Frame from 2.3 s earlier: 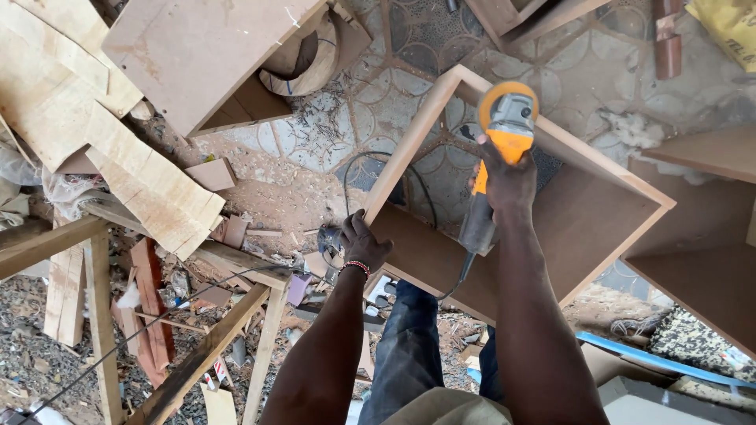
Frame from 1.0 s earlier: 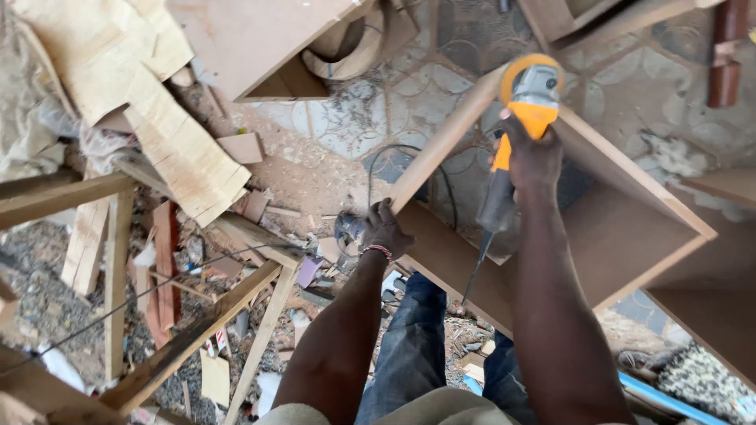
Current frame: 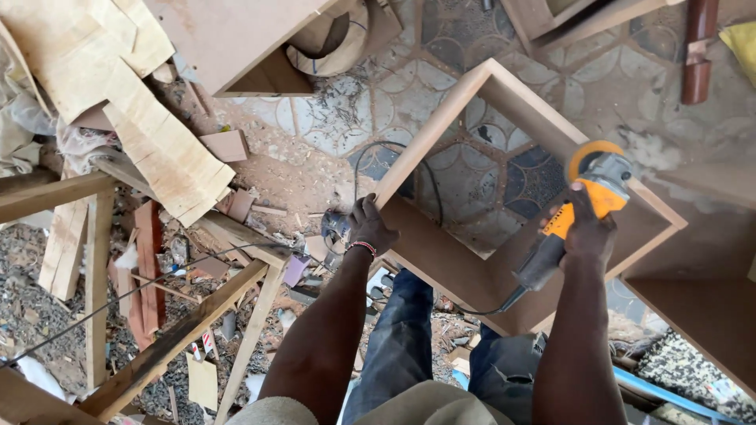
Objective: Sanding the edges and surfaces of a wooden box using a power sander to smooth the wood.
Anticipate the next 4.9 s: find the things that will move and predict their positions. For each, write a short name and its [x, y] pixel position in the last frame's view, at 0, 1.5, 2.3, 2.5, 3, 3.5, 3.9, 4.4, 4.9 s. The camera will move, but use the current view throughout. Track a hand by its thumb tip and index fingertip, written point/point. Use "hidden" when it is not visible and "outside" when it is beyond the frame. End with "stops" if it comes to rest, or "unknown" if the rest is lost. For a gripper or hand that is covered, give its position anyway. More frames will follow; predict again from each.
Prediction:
orange and grey power sander: [579, 210] [566, 185] [667, 296] [655, 276] [592, 198] [456, 114] [562, 204] [652, 266] [573, 181]
right hand: [573, 182]/[571, 197] [555, 162]/[557, 174] [689, 275]/[663, 281] [682, 255]/[648, 260] [596, 174]/[579, 188] [440, 95]/[452, 95] [550, 179]/[561, 195] [673, 242]/[642, 251] [569, 152]/[557, 166]

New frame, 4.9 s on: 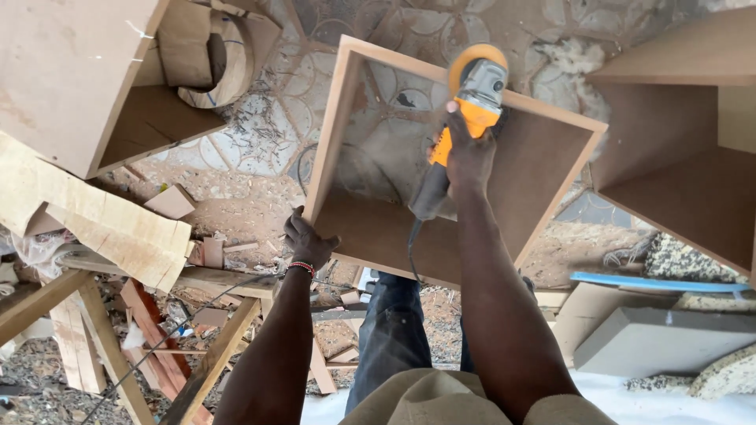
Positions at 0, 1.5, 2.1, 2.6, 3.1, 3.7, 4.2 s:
orange and grey power sander: [465, 128] [581, 174] [431, 111] [373, 97] [427, 142] [527, 159] [303, 96]
right hand: [447, 100]/[447, 118] [596, 145]/[572, 164] [416, 80]/[420, 98] [346, 79]/[361, 86] [406, 129]/[413, 142] [514, 139]/[512, 152] [272, 81]/[295, 87]

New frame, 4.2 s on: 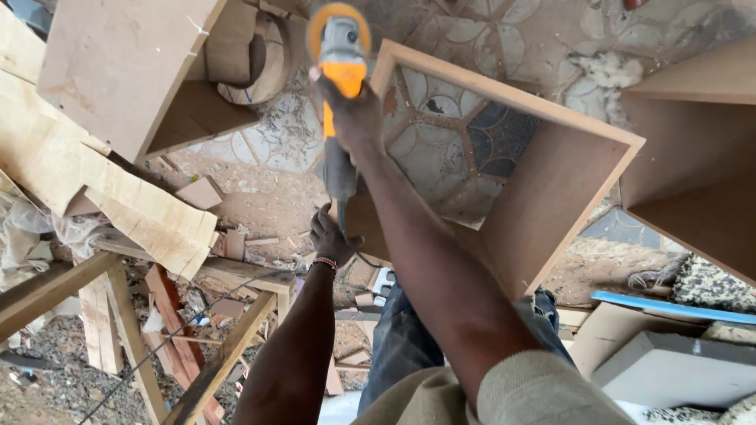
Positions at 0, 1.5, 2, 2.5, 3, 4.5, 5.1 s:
orange and grey power sander: [341, 92] [362, 109] [612, 198] [428, 115] [425, 142] [510, 216] [641, 314]
left hand: [360, 240]/[328, 205] [360, 243]/[329, 209] [359, 244]/[328, 210] [360, 239]/[330, 206] [360, 242]/[331, 206] [376, 152]/[344, 126] [481, 122]/[454, 72]
right hand: [315, 75]/[333, 83] [333, 92]/[346, 112] [634, 167]/[602, 186] [405, 95]/[409, 111] [396, 130]/[420, 137] [496, 210]/[498, 201] [650, 300]/[623, 301]

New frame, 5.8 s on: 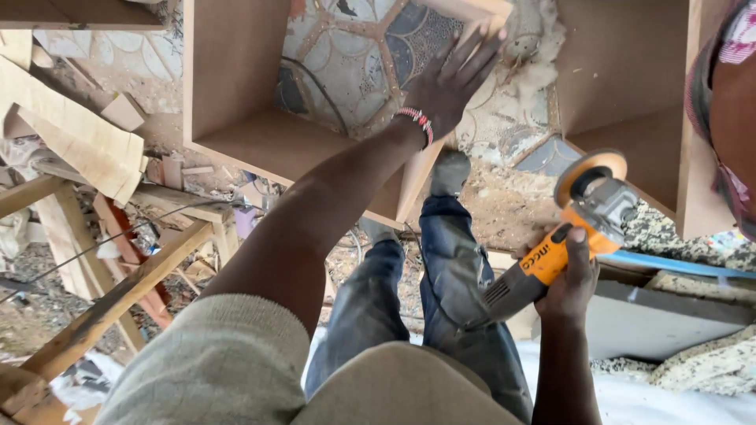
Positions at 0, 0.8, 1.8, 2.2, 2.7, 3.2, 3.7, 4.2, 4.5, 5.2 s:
orange and grey power sander: [567, 238] [431, 297] [205, 188] [196, 175] [195, 131] [196, 105] outside [186, 133] [195, 81] outside
left hand: [439, 82]/[503, 48] [389, 213]/[373, 194] [240, 244]/[225, 223] [239, 241]/[249, 212] [280, 135]/[282, 146] [294, 147]/[281, 149] [292, 155]/[281, 154] [285, 153]/[281, 155] [290, 153]/[288, 157] [295, 154]/[287, 158]
right hand: [579, 234]/[550, 231] [422, 286]/[422, 288] [171, 201]/[206, 187] [186, 194]/[188, 172] [182, 152]/[204, 131] [180, 129]/[212, 103] outside [186, 161]/[194, 128] [186, 116]/[198, 81] outside

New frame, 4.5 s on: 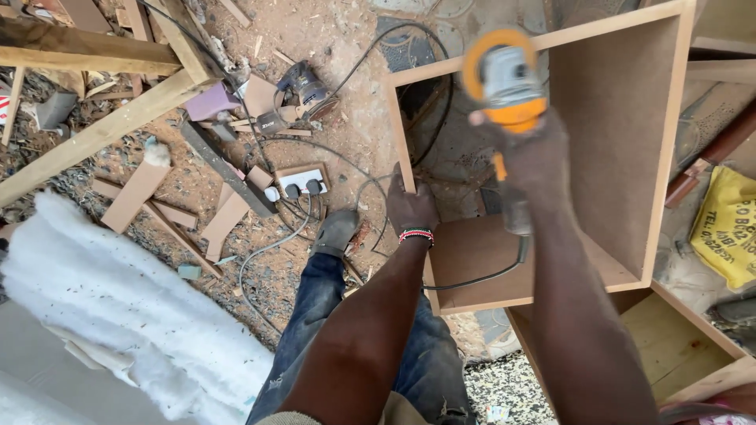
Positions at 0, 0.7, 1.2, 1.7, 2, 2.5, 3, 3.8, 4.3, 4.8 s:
orange and grey power sander: [512, 118] [641, 98] [392, 136] [655, 94] [570, 107] [377, 150] [406, 189] [401, 251] [414, 355] [415, 374]
left hand: [421, 184]/[399, 171] [421, 187]/[397, 171] [415, 174]/[419, 174] [420, 187]/[395, 171] [420, 188]/[394, 174] [428, 175]/[436, 177] [366, 207]/[385, 210] [362, 303]/[354, 261] [367, 394]/[377, 352] [370, 410]/[382, 366]
right hand: [460, 117]/[501, 110] [627, 57]/[623, 82] [351, 148]/[385, 134] [648, 48]/[637, 83] [545, 91]/[557, 101] [342, 156]/[372, 161] [395, 167]/[415, 175] [390, 252]/[399, 256] [414, 340]/[416, 351] [416, 364]/[405, 369]

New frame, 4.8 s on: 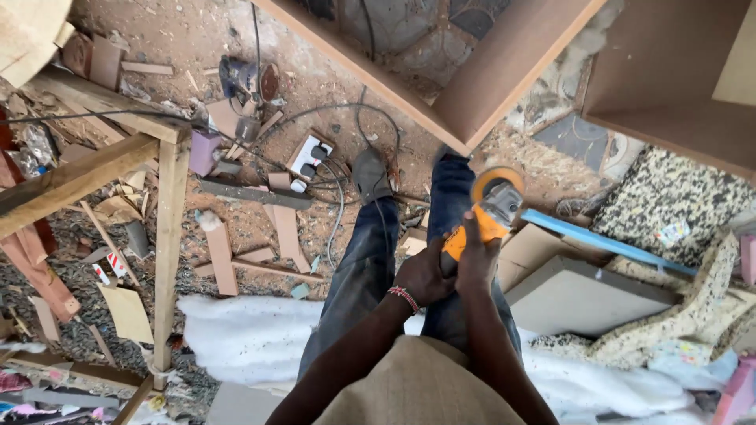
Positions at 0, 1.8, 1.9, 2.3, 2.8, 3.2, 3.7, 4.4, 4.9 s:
orange and grey power sander: [481, 222] [471, 224] [481, 206] [483, 192] [506, 212] [498, 210] [502, 192] [689, 24] [648, 34]
left hand: [459, 281]/[448, 239] [360, 84]/[360, 76] [363, 96]/[358, 72] [358, 64]/[359, 63] [366, 74]/[362, 74] [362, 68]/[361, 70] [357, 82]/[351, 85] [352, 126]/[345, 102] [355, 114]/[349, 100]
right hand: [467, 209]/[470, 226] [456, 241]/[473, 215] [464, 222]/[482, 211] [459, 187]/[476, 189] [485, 193]/[493, 210] [479, 196]/[489, 214] [481, 208]/[510, 193] [654, 36]/[668, 24] [620, 62]/[635, 39]

